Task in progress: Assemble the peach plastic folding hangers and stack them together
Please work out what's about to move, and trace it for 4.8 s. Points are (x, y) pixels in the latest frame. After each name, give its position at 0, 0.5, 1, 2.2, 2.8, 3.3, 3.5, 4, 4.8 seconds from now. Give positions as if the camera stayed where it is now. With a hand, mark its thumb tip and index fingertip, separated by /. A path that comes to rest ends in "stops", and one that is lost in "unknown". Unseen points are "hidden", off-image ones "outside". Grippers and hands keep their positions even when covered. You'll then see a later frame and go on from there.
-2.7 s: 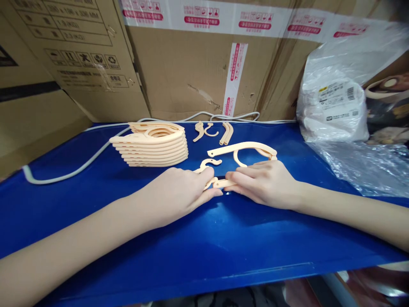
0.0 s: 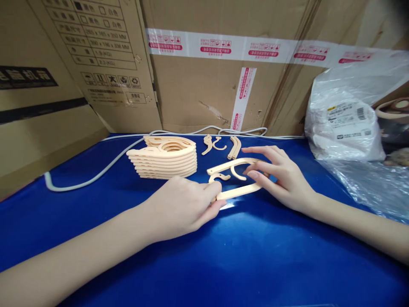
peach folding hanger body: (239, 177) (239, 183) (244, 185) (248, 185) (247, 185) (247, 184) (247, 185) (247, 187) (242, 202)
peach hanger end clip: (205, 185) (205, 185) (183, 188) (230, 183) (241, 195) (242, 198) (245, 201) (242, 204) (237, 209)
left hand: (222, 199)/(207, 204) (218, 206)/(225, 199) (213, 219)/(214, 222) (220, 207)/(226, 219) (216, 197)/(225, 208) (231, 214)/(224, 212) (230, 211)/(229, 208) (230, 210)/(230, 210) (232, 216)/(236, 209)
right hand: (251, 173)/(245, 176) (246, 174)/(240, 177) (245, 174)/(238, 175) (247, 173)/(240, 173) (250, 173)/(242, 174) (251, 173)/(243, 174) (251, 174)/(242, 175) (251, 176)/(241, 175) (254, 193)/(243, 198)

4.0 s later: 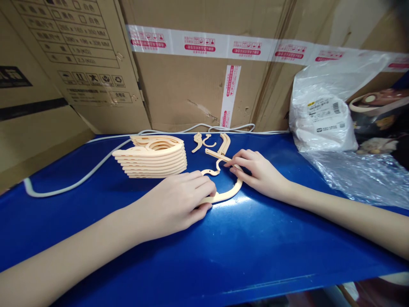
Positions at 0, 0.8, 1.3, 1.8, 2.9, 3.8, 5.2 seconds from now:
peach folding hanger body: (228, 179) (222, 193) (223, 202) (226, 208) (204, 202) (208, 188) (211, 182)
peach hanger end clip: (222, 194) (218, 199) (216, 210) hidden (214, 185) (212, 174) (211, 169)
peach hanger end clip: (210, 171) (210, 171) (210, 171) (210, 171) (242, 150) (229, 165) (228, 176)
left hand: (210, 200)/(212, 201) (213, 205)/(218, 199) (209, 220)/(210, 217) (205, 223)/(218, 223) (200, 189)/(209, 190) (211, 191)/(211, 183) (213, 190)/(214, 192)
right hand: (232, 169)/(225, 169) (234, 184)/(225, 189) (231, 182)/(217, 177) (225, 183)/(218, 172) (254, 139)/(254, 141) (231, 170)/(219, 167) (224, 182)/(229, 189)

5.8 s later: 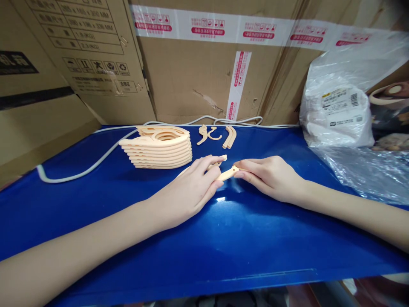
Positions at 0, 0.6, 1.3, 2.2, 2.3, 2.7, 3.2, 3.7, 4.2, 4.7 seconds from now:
peach folding hanger body: (219, 172) (219, 173) (221, 177) (223, 179) (223, 179) (223, 180) (223, 180) (224, 182) (221, 193) (221, 187)
peach hanger end clip: (219, 160) (219, 161) (221, 165) (223, 168) (223, 168) (223, 169) (224, 169) (226, 168) (220, 162) (218, 158)
peach hanger end clip: (237, 169) (236, 170) (237, 174) (242, 179) (248, 180) (248, 180) (249, 181) (251, 185) (260, 199) (254, 177)
left hand: (221, 182)/(225, 180) (221, 182)/(223, 182) (221, 185)/(227, 182) (221, 188)/(231, 180) (221, 187)/(231, 180) (222, 188)/(231, 181) (223, 188)/(227, 184) (227, 189)/(228, 186) (219, 183)/(226, 174) (219, 181)/(225, 169)
right hand: (238, 174)/(235, 175) (236, 174)/(232, 179) (237, 179)/(235, 176) (237, 182)/(238, 180) (236, 183)/(238, 181) (235, 184)/(236, 183) (236, 185)/(239, 184) (239, 189)/(248, 187) (246, 226)/(243, 190) (240, 205)/(237, 167)

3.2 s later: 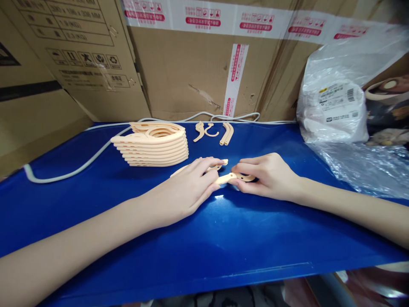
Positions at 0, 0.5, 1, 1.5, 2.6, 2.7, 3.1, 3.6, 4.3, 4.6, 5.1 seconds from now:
peach folding hanger body: (219, 177) (220, 179) (216, 190) (217, 184) (213, 183) (213, 182) (209, 182) (214, 188) (229, 190) (229, 188) (223, 163)
peach hanger end clip: (220, 165) (222, 165) (216, 158) (214, 154) (213, 159) (214, 161) (218, 164) (213, 166) (219, 173) (217, 177) (211, 155)
peach hanger end clip: (245, 177) (248, 181) (257, 196) (250, 174) (226, 188) (225, 185) (222, 182) (228, 178) (214, 188) (213, 189) (207, 169)
left hand: (218, 185)/(223, 181) (223, 186)/(224, 183) (215, 180)/(222, 170) (214, 178)/(221, 165) (212, 178)/(216, 162) (212, 180)/(217, 163) (208, 169)/(219, 166) (204, 175)/(219, 169) (213, 198)/(222, 171) (221, 204)/(223, 164) (216, 181)/(212, 144)
right hand: (232, 182)/(235, 180) (235, 186)/(245, 183) (242, 223)/(240, 187) (236, 202)/(233, 163) (234, 202)/(225, 189) (231, 199)/(225, 185) (231, 188)/(225, 184) (238, 178)/(227, 177) (233, 178)/(224, 177) (237, 170)/(228, 171) (238, 153)/(248, 165)

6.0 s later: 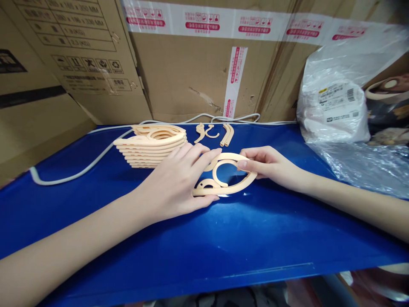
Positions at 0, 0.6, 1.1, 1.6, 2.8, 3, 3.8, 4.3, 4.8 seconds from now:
peach folding hanger body: (222, 173) (222, 175) (215, 146) (156, 113) (156, 125) (156, 125) (154, 124) (147, 121) (149, 122)
peach hanger end clip: (210, 166) (210, 167) (196, 137) (142, 104) (144, 120) (144, 120) (143, 119) (136, 116) (138, 116)
peach hanger end clip: (206, 183) (206, 184) (196, 155) (138, 115) (140, 129) (139, 129) (142, 128) (131, 125) (133, 125)
left hand: (215, 192)/(220, 154) (214, 191)/(220, 153) (207, 168)/(210, 122) (145, 123)/(149, 96) (145, 136)/(150, 112) (145, 136)/(150, 112) (144, 128)/(148, 106) (127, 118)/(134, 112) (136, 120)/(140, 115)
right hand: (235, 165)/(246, 174) (236, 169)/(247, 175) (246, 139)/(240, 157) (232, 178)/(218, 160) stops

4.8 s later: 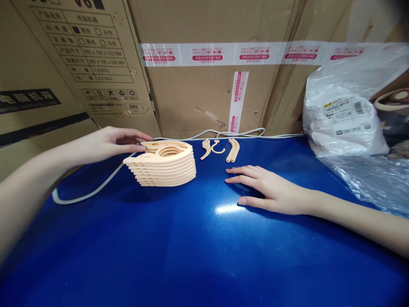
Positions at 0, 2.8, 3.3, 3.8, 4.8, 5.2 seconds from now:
pair of peach hanger arms: (234, 149) (234, 149) (234, 149) (234, 149) (246, 152) (249, 160)
peach hanger hook: (217, 148) (217, 148) (217, 148) (217, 148) (228, 151) (235, 167)
peach hanger end clip: (206, 148) (206, 148) (206, 148) (206, 148) (216, 151) (221, 162)
right hand: (239, 204)/(225, 184) (245, 209)/(230, 187) (246, 208)/(231, 187) (245, 209)/(231, 187) (255, 169)/(255, 167) (262, 178)/(259, 175)

